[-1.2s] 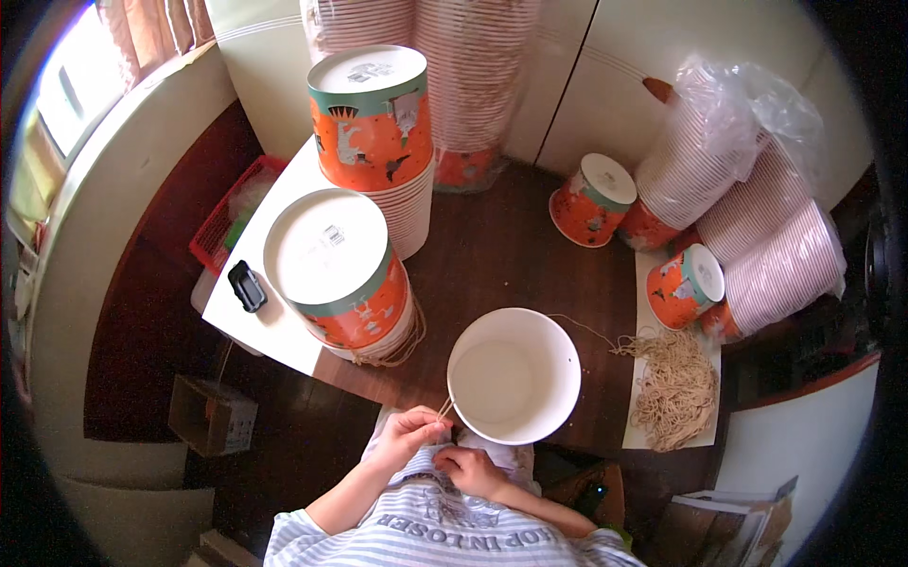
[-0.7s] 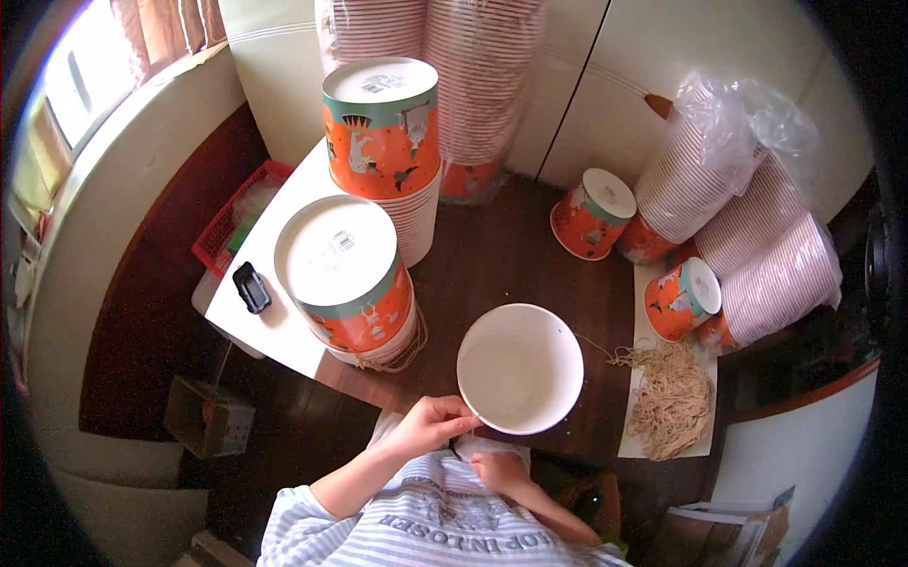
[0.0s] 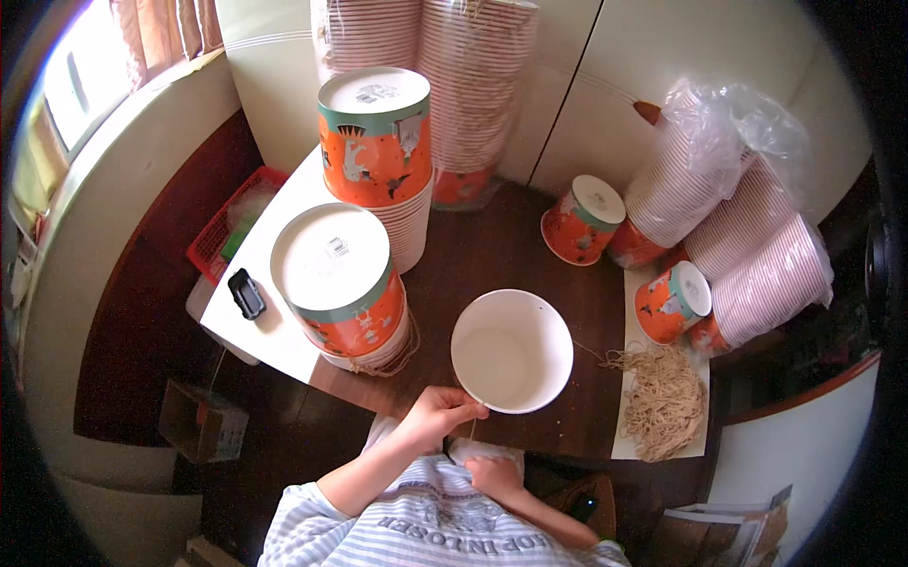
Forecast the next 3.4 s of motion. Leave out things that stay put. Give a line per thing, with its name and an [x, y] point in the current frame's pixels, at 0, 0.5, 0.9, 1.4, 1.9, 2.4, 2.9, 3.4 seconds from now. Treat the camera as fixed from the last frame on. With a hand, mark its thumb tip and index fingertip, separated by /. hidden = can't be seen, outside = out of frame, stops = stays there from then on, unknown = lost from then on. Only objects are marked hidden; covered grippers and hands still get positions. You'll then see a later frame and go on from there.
open paper bucket with white interior: [512, 352] [553, 404] stops
piece of tan twine: [472, 430] [486, 426] [547, 436] [638, 432] [567, 432] [551, 401] [527, 396] [514, 392]
left hand: [482, 406]/[485, 407] [442, 367]/[450, 349] [462, 421]/[473, 409] [521, 438]/[533, 426] [534, 422]/[538, 410] [522, 411]/[519, 403] [476, 383]/[479, 376] [474, 390]/[478, 380]
right hand: [471, 470]/[471, 468] [509, 474]/[510, 476] [587, 465]/[585, 467] [700, 404]/[674, 370] [626, 385]/[567, 359] [602, 407]/[555, 357] [516, 385]/[503, 384] [503, 383]/[501, 376]

